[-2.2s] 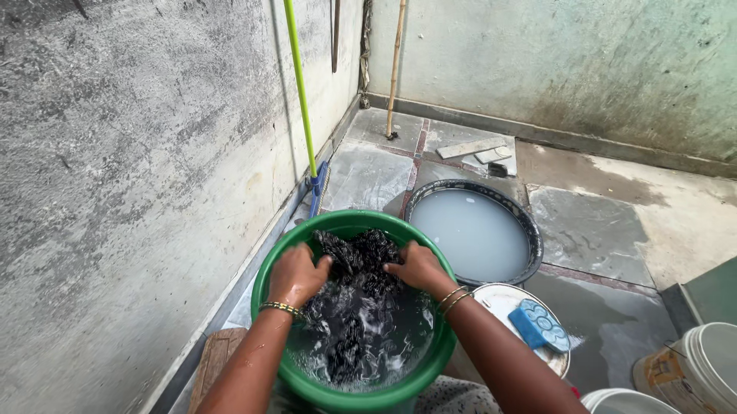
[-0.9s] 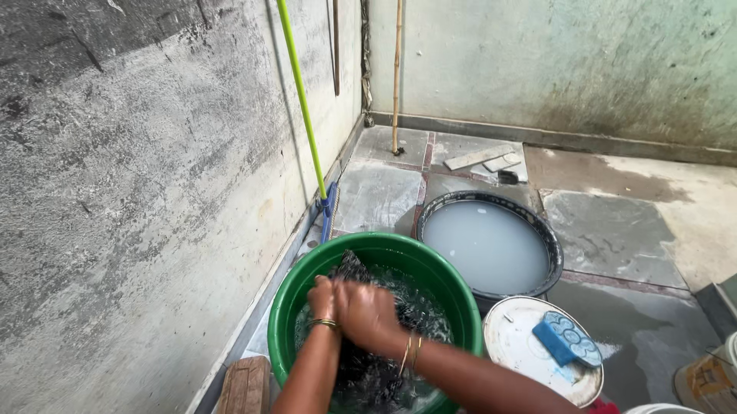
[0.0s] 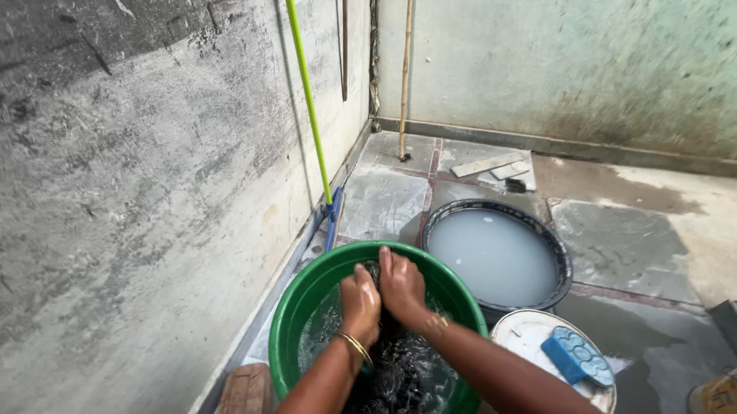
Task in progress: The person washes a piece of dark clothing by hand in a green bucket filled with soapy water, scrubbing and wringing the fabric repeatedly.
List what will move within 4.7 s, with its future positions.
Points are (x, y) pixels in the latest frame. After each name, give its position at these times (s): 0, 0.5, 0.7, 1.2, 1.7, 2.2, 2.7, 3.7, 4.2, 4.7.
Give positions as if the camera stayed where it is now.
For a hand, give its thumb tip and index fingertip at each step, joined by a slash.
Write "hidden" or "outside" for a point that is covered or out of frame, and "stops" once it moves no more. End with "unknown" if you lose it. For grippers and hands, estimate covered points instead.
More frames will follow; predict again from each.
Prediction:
black patterned garment: (389, 351) (388, 340) (382, 326) (384, 335) (376, 320) (372, 321) (374, 346) (368, 320) (375, 325) (373, 329)
left hand: (350, 265)/(365, 278) (359, 270)/(366, 295) (342, 250)/(342, 280) (340, 328)/(317, 334) (387, 395)/(363, 375) (366, 328)/(356, 333) (342, 266)/(354, 282) (339, 255)/(324, 259) (373, 364)/(349, 344) (353, 347)/(352, 333)
right hand: (377, 264)/(375, 276) (382, 254)/(386, 249) (395, 244)/(404, 267) (423, 328)/(450, 332) (392, 358)/(416, 349) (391, 299)/(405, 305) (369, 270)/(368, 285) (412, 267)/(423, 272) (362, 306)/(363, 273) (378, 314)/(381, 295)

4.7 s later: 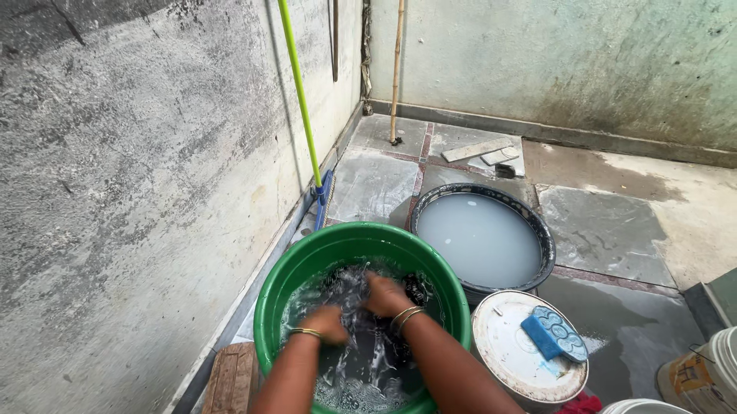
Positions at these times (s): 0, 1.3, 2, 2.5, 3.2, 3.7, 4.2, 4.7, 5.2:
black patterned garment: (359, 313) (362, 327) (366, 304) (362, 320) (346, 308) (357, 334) (352, 347) (355, 305) (362, 319)
left hand: (339, 331)/(339, 317) (348, 258)/(355, 272) (342, 293)/(340, 274) (341, 294)/(324, 285) (310, 246)/(324, 255) (319, 257)/(327, 262) (319, 254)/(330, 273) (335, 271)/(325, 251) (351, 276)/(338, 261)
right hand: (365, 299)/(368, 279) (364, 251)/(369, 270) (367, 259)/(371, 252) (366, 293)/(376, 278) (352, 255)/(347, 260) (333, 263)/(345, 279) (337, 268)/(348, 294) (357, 257)/(364, 234) (348, 274)/(353, 267)

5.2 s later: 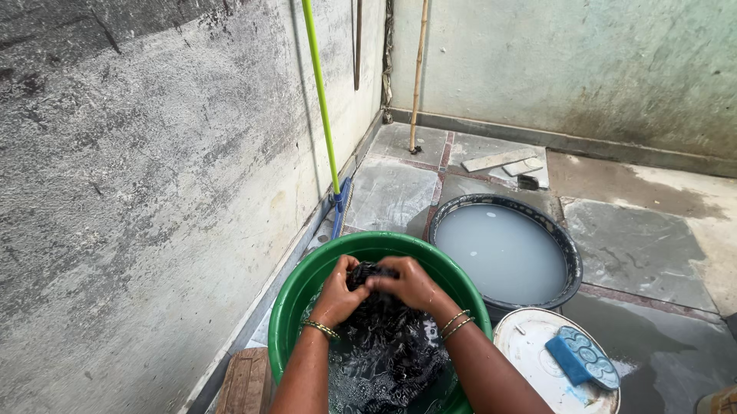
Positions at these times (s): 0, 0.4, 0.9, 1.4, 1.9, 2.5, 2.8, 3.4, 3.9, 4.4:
black patterned garment: (382, 328) (400, 308) (373, 358) (379, 341) (379, 321) (377, 332) (384, 323) (390, 301) (379, 320) (377, 322)
left hand: (372, 284)/(359, 269) (361, 263)/(360, 270) (331, 252)/(343, 277) (345, 265)/(359, 275) (347, 254)/(347, 273) (365, 283)/(353, 258) (378, 299)/(374, 284) (369, 282)/(366, 264) (371, 285)/(360, 277) (375, 280)/(364, 271)
right hand: (370, 282)/(374, 275) (437, 225)/(431, 225) (356, 277)/(356, 294) (363, 267)/(367, 284) (389, 255)/(397, 268) (371, 290)/(372, 265) (383, 271)/(390, 247) (433, 226)/(432, 227) (372, 270)/(375, 262) (377, 255)/(373, 252)

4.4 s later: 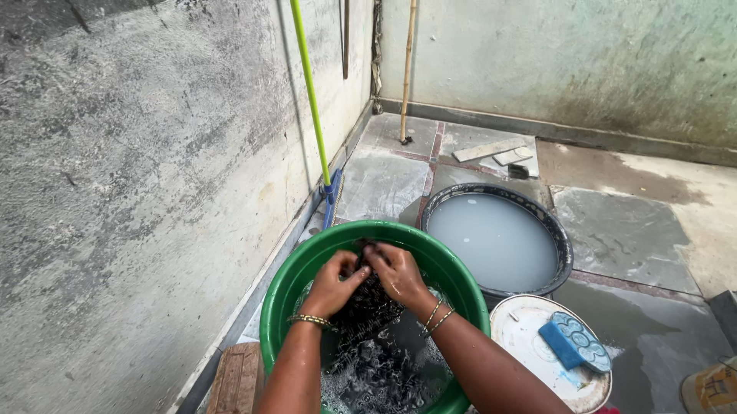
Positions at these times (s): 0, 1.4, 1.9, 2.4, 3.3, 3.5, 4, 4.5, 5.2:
black patterned garment: (368, 316) (381, 289) (366, 333) (368, 302) (363, 333) (355, 323) (357, 337) (357, 305) (378, 276)
left hand: (366, 274)/(355, 265) (362, 255)/(351, 251) (349, 303)/(342, 286) (340, 252)/(340, 259) (334, 244)/(346, 262) (331, 246)/(346, 252) (328, 238)/(339, 262) (337, 235)/(350, 241) (360, 240)/(349, 234)
right hand: (368, 249)/(364, 245) (398, 228)/(415, 223) (366, 307)/(368, 285) (374, 238)/(378, 246) (352, 266)/(363, 275) (345, 254)/(358, 263) (345, 260)/(361, 282) (365, 235)/(382, 256) (418, 205)/(413, 210)

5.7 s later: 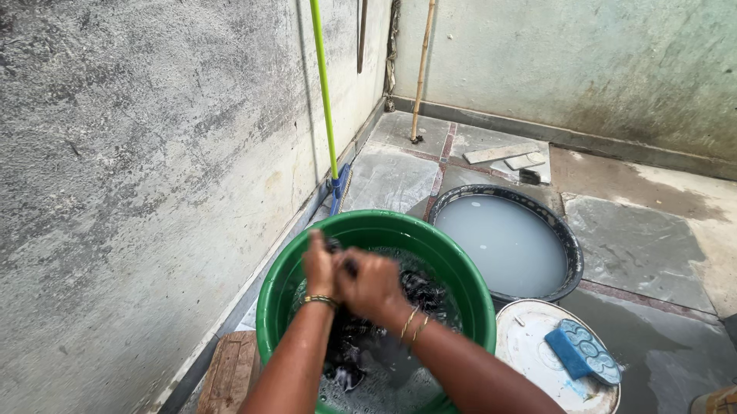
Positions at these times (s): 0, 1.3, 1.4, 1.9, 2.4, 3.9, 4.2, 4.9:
black patterned garment: (355, 328) (350, 321) (367, 303) (361, 295) (360, 309) (370, 317) (369, 288) (366, 318)
left hand: (314, 231)/(332, 251) (322, 229)/(337, 247) (344, 233)/(348, 258) (342, 227)/(353, 235) (357, 246)/(352, 231) (347, 302)/(346, 289) (345, 226)/(336, 234) (337, 232)/(350, 243)
right hand: (339, 256)/(341, 256) (350, 243)/(359, 258) (365, 233)/(374, 249) (368, 243)/(380, 238) (356, 269)/(357, 218) (370, 291)/(363, 277) (387, 216)/(391, 219) (346, 240)/(354, 250)

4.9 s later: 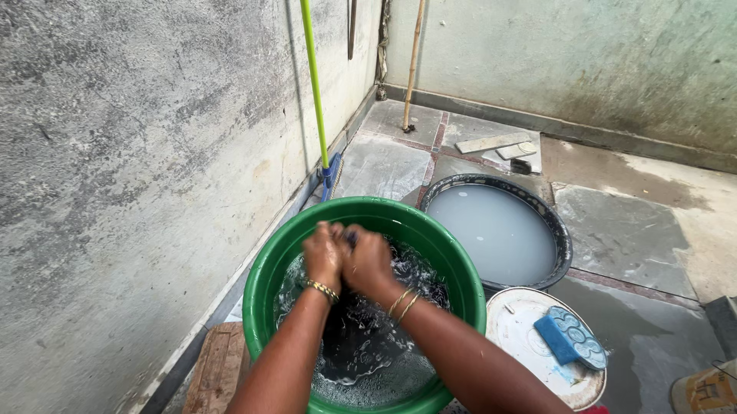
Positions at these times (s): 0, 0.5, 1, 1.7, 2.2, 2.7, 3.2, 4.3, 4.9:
black patterned garment: (355, 313) (351, 320) (352, 314) (348, 292) (349, 282) (340, 297) (355, 304) (355, 286) (351, 309)
left hand: (325, 226)/(339, 238) (328, 223)/(343, 243) (329, 227)/(336, 234) (343, 229)/(345, 234) (344, 224)/(340, 240) (315, 210)/(328, 227) (331, 226)/(344, 235) (339, 237)/(334, 238) (331, 226)/(344, 244)
right hand: (334, 234)/(342, 244) (344, 231)/(352, 244) (337, 235)/(345, 245) (355, 234)/(361, 220) (346, 234)/(350, 230) (345, 234)/(341, 241) (345, 221)/(351, 241) (349, 249)/(354, 238) (342, 235)/(346, 252)

